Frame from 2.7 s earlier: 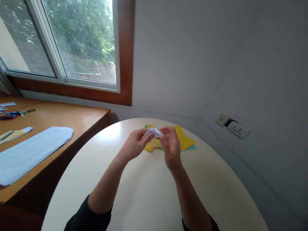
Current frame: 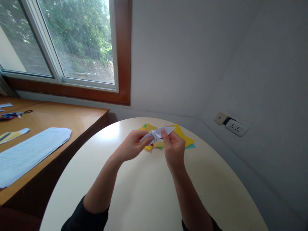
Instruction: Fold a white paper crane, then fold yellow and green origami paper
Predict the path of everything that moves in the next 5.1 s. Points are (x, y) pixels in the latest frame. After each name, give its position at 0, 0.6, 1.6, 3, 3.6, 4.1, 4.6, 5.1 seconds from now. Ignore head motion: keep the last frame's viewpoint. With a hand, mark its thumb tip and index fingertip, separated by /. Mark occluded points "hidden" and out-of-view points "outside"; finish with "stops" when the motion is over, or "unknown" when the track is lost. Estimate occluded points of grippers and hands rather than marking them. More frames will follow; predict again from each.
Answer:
white paper crane: (156, 134) (154, 136) (153, 136) (157, 136) (156, 143) (155, 152) (152, 147) (152, 150)
left hand: (154, 137)/(153, 145) (151, 137)/(149, 145) (147, 136)/(147, 142) (156, 131)/(154, 141) (150, 133)/(153, 132) (160, 147)/(154, 150) (156, 142)/(152, 146) (157, 144)/(153, 148)
right hand: (161, 129)/(157, 133) (154, 134)/(153, 131) (156, 134)/(152, 134) (161, 130)/(162, 140) (159, 138)/(163, 145) (155, 138)/(160, 148) (161, 130)/(160, 137) (159, 146)/(159, 139)

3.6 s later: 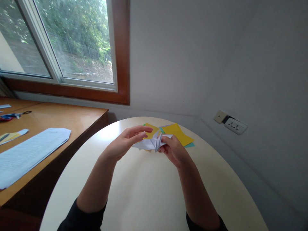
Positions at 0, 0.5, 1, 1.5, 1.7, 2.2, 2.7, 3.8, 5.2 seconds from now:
white paper crane: (155, 142) (154, 151) (152, 146) (151, 149) (151, 150) (151, 152) (151, 153) (149, 141) (149, 141)
left hand: (149, 132)/(152, 131) (159, 146)/(153, 149) (155, 140)/(151, 145) (156, 143)/(152, 147) (156, 144)/(152, 148) (159, 147)/(152, 150) (160, 148)/(154, 152) (155, 136)/(153, 141) (154, 133)/(152, 138)
right hand: (158, 137)/(162, 144) (154, 137)/(159, 147) (160, 129)/(159, 136) (158, 145)/(157, 138) (157, 144)/(157, 138) (157, 145)/(158, 143) (159, 148)/(159, 148) (157, 138)/(155, 139) (159, 136)/(164, 135)

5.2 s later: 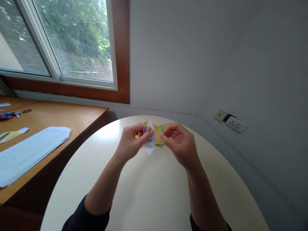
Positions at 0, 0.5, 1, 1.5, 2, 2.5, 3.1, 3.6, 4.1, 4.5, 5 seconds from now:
white paper crane: (150, 139) (151, 139) (154, 137) (155, 136) (155, 136) (179, 145) (218, 162) (216, 164) (212, 165) stops
left hand: (155, 132)/(153, 136) (156, 132)/(155, 135) (151, 133)/(151, 133) (152, 132)/(153, 133) (152, 132)/(152, 134) (150, 130)/(150, 128) (147, 131)/(147, 128) (147, 132)/(147, 130) (147, 131)/(146, 128) (146, 131)/(145, 128) (131, 126)/(126, 135)
right hand: (160, 135)/(165, 133) (156, 135)/(156, 137) (159, 133)/(159, 136) (159, 132)/(160, 135) (160, 132)/(158, 131) (185, 144)/(183, 145) (223, 163)/(219, 161) (220, 165)/(217, 163) (225, 162)/(226, 158) (239, 161)/(234, 157) (169, 164)/(164, 160)

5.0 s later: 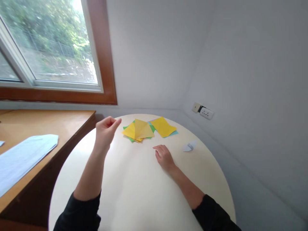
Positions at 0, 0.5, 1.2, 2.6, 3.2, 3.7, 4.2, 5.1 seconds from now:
pale yellow creased paper square: (142, 129) (142, 129) (142, 129) (116, 122) (117, 123) (128, 120) (121, 120) (121, 119)
bright yellow creased paper square: (129, 132) (129, 132) (129, 132) (137, 127) (131, 117) (121, 127) (114, 129) (113, 128)
pale yellow creased paper square: hidden hidden hidden (136, 133) (136, 133) (136, 133) (136, 133) (137, 123)
left hand: (122, 122)/(118, 129) (130, 149)/(131, 147) (140, 139)/(139, 134) (112, 134)/(110, 130) (114, 130)/(118, 130) (115, 130)/(114, 132) (107, 134)/(101, 130) (105, 134)/(106, 132)
right hand: (158, 151)/(153, 149) (156, 143)/(152, 139) (161, 135)/(162, 128) (147, 132)/(145, 133) (147, 118)/(145, 124) (138, 128)/(137, 128) (138, 143)/(138, 132) (149, 131)/(148, 132)

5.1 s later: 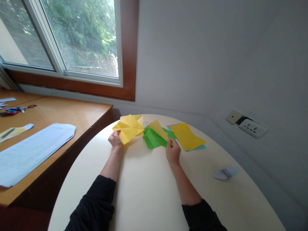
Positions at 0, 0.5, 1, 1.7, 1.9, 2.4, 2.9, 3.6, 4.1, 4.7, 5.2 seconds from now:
pale yellow creased paper square: (138, 120) (151, 133) (145, 126) (138, 117) (140, 118) (145, 138) (143, 141) (140, 146) (136, 146) (135, 143) (138, 142)
bright yellow creased paper square: (128, 129) (138, 135) (137, 149) (133, 132) (134, 133) (136, 140) (134, 150) (126, 145) (124, 144) (126, 143) (129, 142)
pale yellow creased paper square: (159, 130) (162, 126) (141, 136) (125, 123) (126, 124) (133, 129) (129, 142) (144, 137) (140, 137) hidden hidden
green creased paper square: (153, 139) (153, 139) (153, 139) (153, 139) (156, 136) (176, 126) (140, 134) (132, 129) (127, 130) (125, 132) (129, 131)
green creased rectangular paper: (168, 133) (168, 133) (168, 133) (168, 133) (168, 133) (168, 133) (168, 133) (168, 133) (156, 131) (156, 133) (161, 129)
left hand: (118, 133)/(120, 131) (127, 131)/(130, 132) (132, 132)/(134, 133) (121, 132)/(112, 127) (121, 133)/(113, 126) (124, 131)/(126, 129) (125, 127)/(132, 132) (125, 131)/(121, 127) (121, 131)/(111, 124) (119, 133)/(105, 124) (123, 132)/(115, 123)
right hand: (169, 139)/(167, 139) (168, 139)/(164, 135) (150, 147)/(145, 145) (148, 150)/(151, 136) (151, 148)/(149, 140) (181, 136)/(174, 138) (145, 146)/(138, 140) (155, 143)/(152, 137) (153, 140)/(159, 132) (160, 140)/(161, 134) (170, 136)/(170, 133)

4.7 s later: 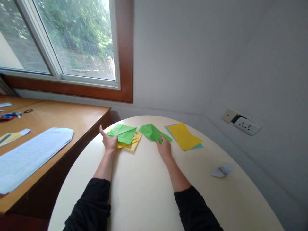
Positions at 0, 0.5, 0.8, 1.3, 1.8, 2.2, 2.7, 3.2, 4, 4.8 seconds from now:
green creased rectangular paper: (154, 133) (159, 130) (155, 137) (160, 176) (166, 178) (166, 176) (162, 175) stops
bright yellow rectangular paper: (185, 137) (185, 137) (185, 137) (185, 137) (185, 137) (185, 137) (185, 137) (183, 134) (172, 130) (159, 177)
left hand: (117, 135)/(103, 127) (122, 134)/(113, 125) (119, 133)/(115, 129) (130, 138)/(133, 138) (155, 178)/(157, 163) (158, 187)/(158, 166) (158, 186)/(158, 168) (160, 188)/(160, 169) (156, 188)/(159, 173) (141, 156)/(145, 154)
right hand: (158, 140)/(159, 135) (168, 137)/(168, 133) (167, 141)/(164, 138) (173, 162)/(168, 158) (177, 163)/(171, 161) (178, 164)/(173, 161) (180, 145)/(180, 141) (177, 141)/(180, 138) (182, 146)/(177, 141) (172, 198)/(165, 193)

